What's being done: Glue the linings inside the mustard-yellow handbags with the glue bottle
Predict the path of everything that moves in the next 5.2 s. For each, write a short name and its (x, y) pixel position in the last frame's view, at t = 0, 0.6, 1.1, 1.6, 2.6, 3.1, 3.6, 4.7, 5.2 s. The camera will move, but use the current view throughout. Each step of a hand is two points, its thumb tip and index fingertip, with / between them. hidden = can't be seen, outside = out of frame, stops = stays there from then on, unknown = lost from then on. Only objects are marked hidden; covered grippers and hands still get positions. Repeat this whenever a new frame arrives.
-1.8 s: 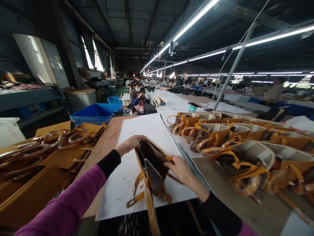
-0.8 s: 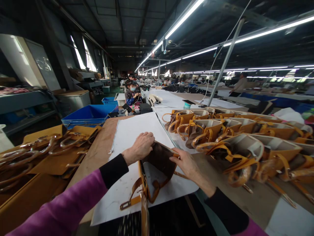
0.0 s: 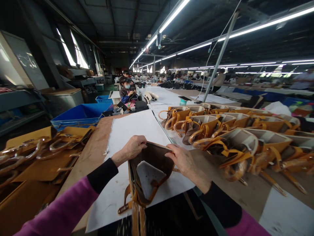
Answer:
mustard-yellow handbag with brown lining: (149, 172) (148, 173) (150, 170) (150, 170) (150, 169) (150, 170) (152, 171) (162, 174) (162, 180)
left hand: (145, 146)/(144, 148) (145, 148)/(144, 152) (145, 146)/(143, 147) (145, 145)/(144, 147) (144, 144)/(145, 145) (147, 142)/(151, 143) (147, 142)/(150, 144) (151, 155)/(151, 135) (148, 152)/(156, 151)
right hand: (167, 154)/(167, 152) (165, 152)/(167, 154) (165, 151)/(166, 150) (164, 147)/(166, 149) (157, 143)/(158, 147) (153, 142)/(152, 145) (171, 148)/(174, 156) (162, 151)/(161, 152) (171, 156)/(172, 159)

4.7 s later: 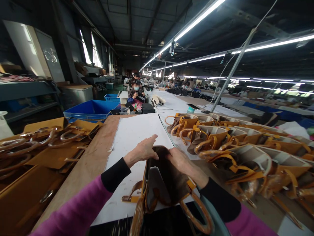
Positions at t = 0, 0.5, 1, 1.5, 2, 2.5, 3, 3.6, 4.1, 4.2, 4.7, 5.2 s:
mustard-yellow handbag with brown lining: (166, 180) (166, 187) (163, 185) (165, 185) (165, 187) (168, 187) (173, 187) (174, 186) (170, 185) stops
left hand: (157, 159)/(158, 139) (155, 155)/(161, 156) (162, 157)/(163, 157) (163, 153)/(163, 156) (163, 155)/(164, 154) (145, 169)/(147, 166) (151, 158)/(155, 158) (152, 154)/(153, 157) (159, 155)/(163, 155) (159, 155)/(162, 155) (162, 155)/(163, 157) (168, 156)/(170, 158)
right hand: (168, 156)/(166, 157) (177, 163)/(177, 167) (170, 154)/(171, 157) (170, 153)/(171, 156) (165, 155)/(166, 155) (173, 154)/(176, 159) (182, 158)/(187, 166) (181, 157)/(187, 166) (181, 157)/(183, 163) (181, 157)/(183, 164) (180, 156)/(183, 163) (180, 155)/(181, 160)

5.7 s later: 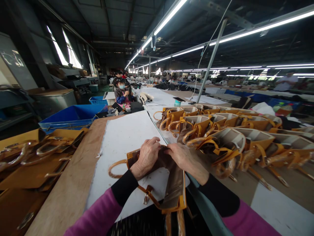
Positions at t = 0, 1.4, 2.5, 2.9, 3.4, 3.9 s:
left hand: (158, 147)/(160, 150) (155, 146)/(160, 140) (148, 151)/(150, 152) (149, 152)/(150, 153) (133, 158)/(135, 160) (135, 157)/(137, 160)
right hand: (166, 151)/(168, 153) (161, 146)/(161, 147) (153, 148)/(153, 152) (151, 149)/(151, 153) (151, 149)/(154, 154) (141, 153)/(144, 156)

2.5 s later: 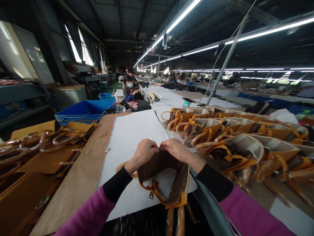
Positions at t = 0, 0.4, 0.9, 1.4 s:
left hand: (157, 150)/(158, 151) (158, 151)/(159, 152) (142, 156)/(144, 158) (144, 154)/(146, 158)
right hand: (162, 148)/(162, 152) (160, 149)/(159, 153) (160, 149)/(163, 154) (150, 151)/(153, 155)

